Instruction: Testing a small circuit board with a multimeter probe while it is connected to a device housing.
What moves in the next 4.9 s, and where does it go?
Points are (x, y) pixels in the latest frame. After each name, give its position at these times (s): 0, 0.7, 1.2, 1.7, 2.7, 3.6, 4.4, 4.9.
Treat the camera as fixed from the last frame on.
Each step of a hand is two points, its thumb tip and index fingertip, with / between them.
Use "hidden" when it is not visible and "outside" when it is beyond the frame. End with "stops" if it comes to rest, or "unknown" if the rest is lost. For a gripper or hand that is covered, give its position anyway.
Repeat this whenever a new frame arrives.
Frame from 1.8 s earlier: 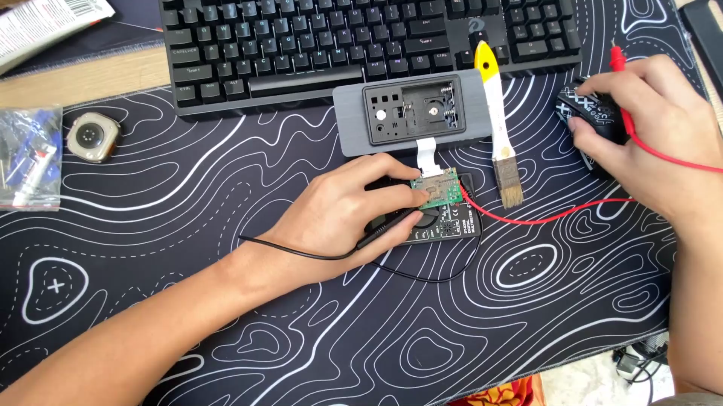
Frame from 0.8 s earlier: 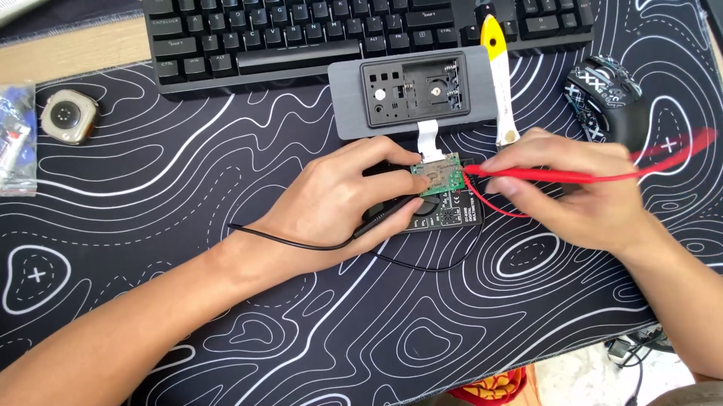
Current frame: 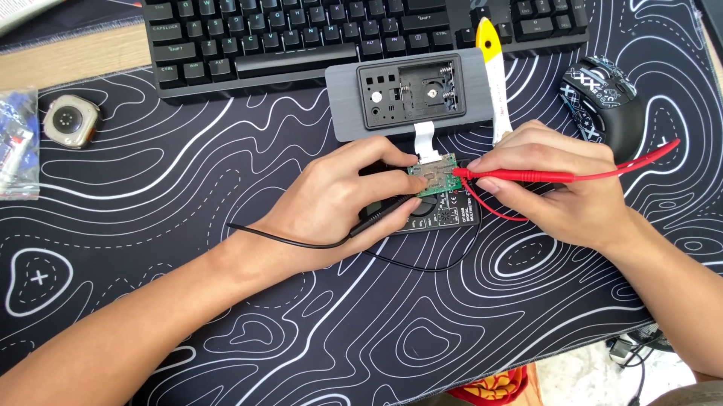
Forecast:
red multimeter probe: (517, 175) (514, 172) (510, 189) stops
left hand: (415, 200)/(426, 187) (415, 199)/(423, 187) (412, 203)/(422, 189) (415, 203)/(429, 188) (416, 205)/(427, 191) (419, 203)/(416, 198) (414, 201)/(410, 201) (416, 202)/(424, 192)

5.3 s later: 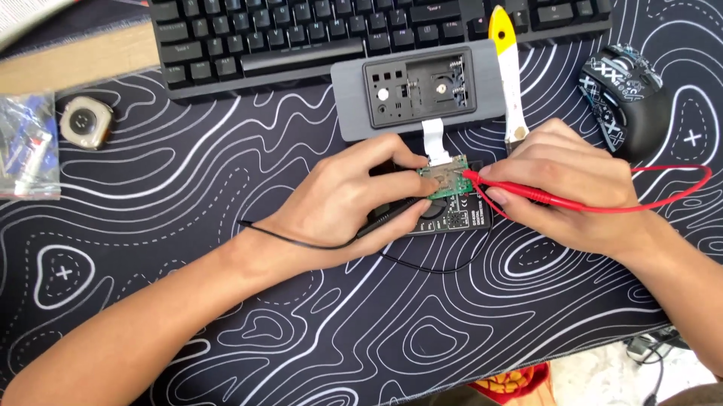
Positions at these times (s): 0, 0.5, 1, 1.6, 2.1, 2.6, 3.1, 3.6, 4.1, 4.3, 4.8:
red multimeter probe: (524, 191) (526, 190) (526, 189) (526, 189) (524, 189) (527, 190) (527, 187) (527, 189) (526, 192) (528, 189) (638, 67)
black multimeter probe: (387, 217) (394, 217) (388, 212) (393, 215) (387, 216) (388, 209) (391, 210) (383, 202) (387, 205) (392, 206) (392, 212)
right hand: (487, 193)/(486, 175) (486, 191)/(488, 175) (487, 192)/(488, 173) (487, 187)/(489, 173) (485, 189)/(486, 173) (489, 186)/(488, 174) (490, 186)/(489, 172) (490, 187)/(489, 173) (485, 189)/(487, 174) (490, 186)/(487, 164) (575, 109)/(616, 32)

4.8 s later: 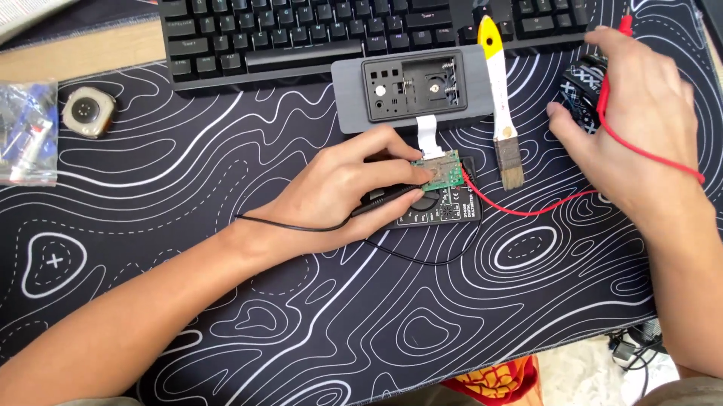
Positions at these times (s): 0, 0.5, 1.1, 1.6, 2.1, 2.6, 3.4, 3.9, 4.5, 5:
red multimeter probe: (610, 73) (589, 92) (592, 85) (596, 87) (593, 87) (599, 86) (600, 85) (558, 149) (524, 182) (516, 186)
black patterned computer mouse: (594, 101) (568, 112) (569, 109) (570, 111) (570, 110) (573, 111) (573, 113) (566, 114) stops
right hand: (555, 112)/(590, 41) (541, 117)/(555, 76) (540, 115)/(554, 80) (542, 116)/(560, 75) (544, 107)/(555, 76) (547, 104)/(561, 76) (547, 106)/(564, 76) (535, 140)/(536, 104) (484, 176)/(489, 159) (477, 183)/(486, 170)

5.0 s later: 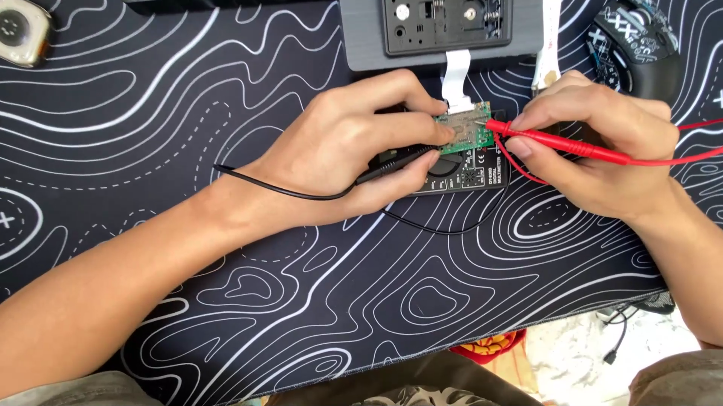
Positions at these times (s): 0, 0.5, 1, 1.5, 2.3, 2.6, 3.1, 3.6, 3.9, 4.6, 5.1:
red multimeter probe: (559, 143) (559, 142) (564, 135) (565, 135) (571, 132) (571, 132) (573, 134) (571, 135) stops
right hand: (511, 138)/(524, 122) (510, 135)/(526, 122) (499, 126)/(516, 121) (498, 133)/(493, 119) (502, 127)/(501, 117) (505, 127)/(502, 116) (505, 129)/(502, 116) (506, 130)/(501, 116) (504, 132)/(501, 116) stops

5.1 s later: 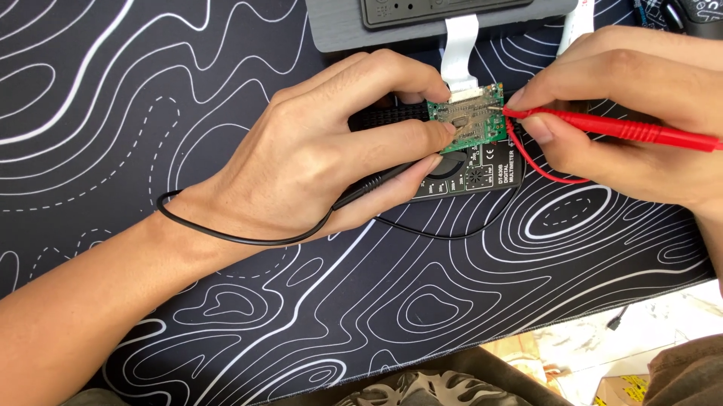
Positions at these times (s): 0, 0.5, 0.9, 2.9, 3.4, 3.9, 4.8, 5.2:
red multimeter probe: (610, 126) (613, 126) (611, 128) (586, 159) (577, 168) (568, 167) (560, 173) (566, 170)
black multimeter probe: (378, 180) (380, 177) (375, 172) (372, 179) (362, 175) (362, 170) stops
left hand: (438, 146)/(444, 136) (436, 145)/(443, 136) (432, 150)/(440, 133) (429, 153)/(435, 135) (420, 156)/(426, 136) (417, 150)/(420, 136) (416, 154)/(422, 137) (415, 155)/(422, 138)
right hand: (521, 119)/(519, 95) (521, 114)/(520, 94) (522, 117)/(518, 96) (500, 150)/(488, 125) (494, 160)/(485, 132) (485, 157)/(477, 132) (483, 158)/(474, 144) (488, 158)/(481, 139)

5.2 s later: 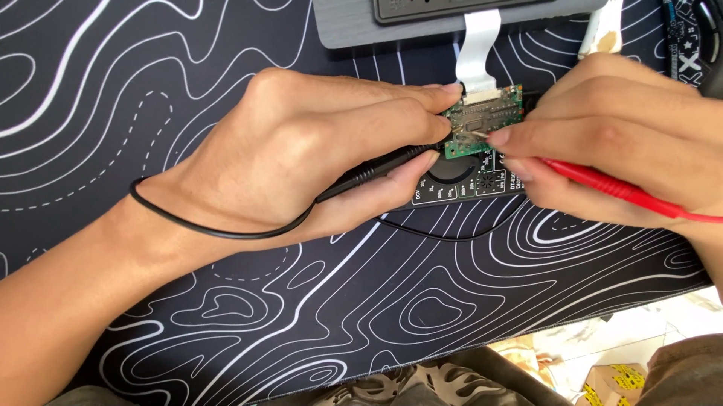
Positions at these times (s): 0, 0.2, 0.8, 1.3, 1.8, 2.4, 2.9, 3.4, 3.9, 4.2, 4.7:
red multimeter probe: (590, 177) (585, 178) (582, 172) (589, 149) (592, 159) (592, 167) (602, 162) (596, 128) (605, 108) stops
black multimeter probe: (374, 169) (376, 171) (369, 179) (377, 176) (369, 183) (368, 181) (369, 170) stops
small green circuit board: (482, 122) (484, 125) (460, 145) (447, 146) (459, 136) (467, 132) (468, 132) (464, 135) (470, 140) stops
left hand: (430, 160)/(437, 140) (432, 162)/(439, 142) (425, 169)/(430, 164) (408, 158)/(402, 168) (414, 140)/(403, 173) (430, 149)/(413, 167) (423, 145)/(420, 157) (422, 147)/(421, 164) (425, 149)/(425, 156) (427, 152)/(432, 158) (427, 150)/(425, 159)
right hand: (504, 160)/(498, 140) (502, 167)/(496, 146) (510, 160)/(500, 129) (523, 143)/(515, 113) (526, 156)/(506, 120) (512, 154)/(498, 124) (521, 149)/(509, 121) (514, 136)/(502, 104) (510, 109)/(495, 95) (506, 105)/(498, 99) (507, 103)/(502, 97)

